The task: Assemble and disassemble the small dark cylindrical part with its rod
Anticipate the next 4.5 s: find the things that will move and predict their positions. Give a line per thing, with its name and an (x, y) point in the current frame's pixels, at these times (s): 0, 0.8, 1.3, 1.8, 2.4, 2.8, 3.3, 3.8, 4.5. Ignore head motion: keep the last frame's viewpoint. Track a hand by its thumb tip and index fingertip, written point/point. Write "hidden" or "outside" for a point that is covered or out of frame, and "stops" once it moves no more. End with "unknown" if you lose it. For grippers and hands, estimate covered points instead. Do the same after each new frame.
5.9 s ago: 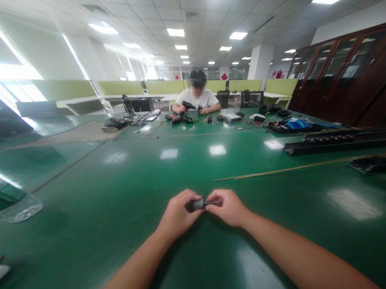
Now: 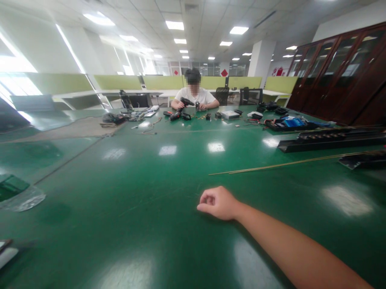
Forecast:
small dark metal cylinder with rod: hidden hidden (187, 188) (189, 194) (191, 195) (190, 193) (195, 197) stops
right hand: (198, 209)/(202, 207) (198, 209)/(202, 207) (199, 207)/(202, 205) (202, 205)/(200, 191) (201, 206)/(198, 191) (201, 207)/(198, 192) (200, 206)/(198, 192) (201, 205)/(198, 198) (201, 204)/(199, 200)

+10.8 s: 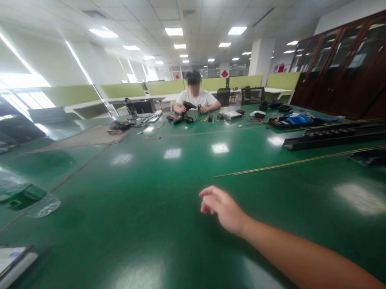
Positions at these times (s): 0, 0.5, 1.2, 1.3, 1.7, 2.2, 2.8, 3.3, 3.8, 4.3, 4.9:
small dark metal cylinder with rod: hidden (135, 219) (202, 198) stops
right hand: (204, 197)/(202, 197) (204, 207)/(205, 206) (210, 205)/(206, 190) (210, 206)/(206, 192) (212, 207)/(206, 194) (212, 209)/(206, 194) (212, 207)/(207, 193) (210, 205)/(206, 199) stops

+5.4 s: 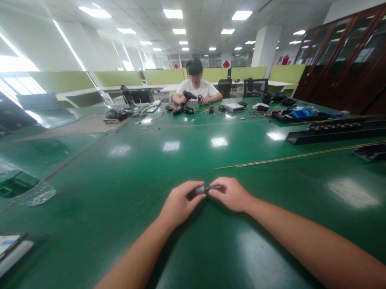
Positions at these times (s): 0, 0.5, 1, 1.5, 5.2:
small dark metal cylinder with rod: (203, 189) (201, 189) (199, 187) (196, 186) (146, 210)
left hand: (203, 195)/(204, 185) (201, 194)/(202, 184) (198, 193)/(199, 183) (196, 192)/(196, 182) (164, 212)/(159, 197)
right hand: (211, 192)/(209, 192) (211, 190)/(210, 190) (212, 189)/(210, 189) (212, 187)/(210, 187) (206, 209)/(204, 202)

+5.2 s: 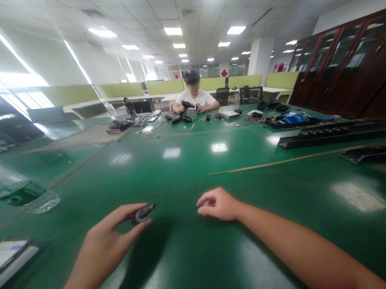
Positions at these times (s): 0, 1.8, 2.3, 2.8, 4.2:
small dark metal cylinder with rod: (142, 214) (193, 198) (194, 198) (193, 198) (197, 197)
right hand: (198, 213)/(197, 207) (200, 197)/(197, 196) (200, 197)/(197, 196) (200, 197)/(197, 195) (203, 202)/(200, 198)

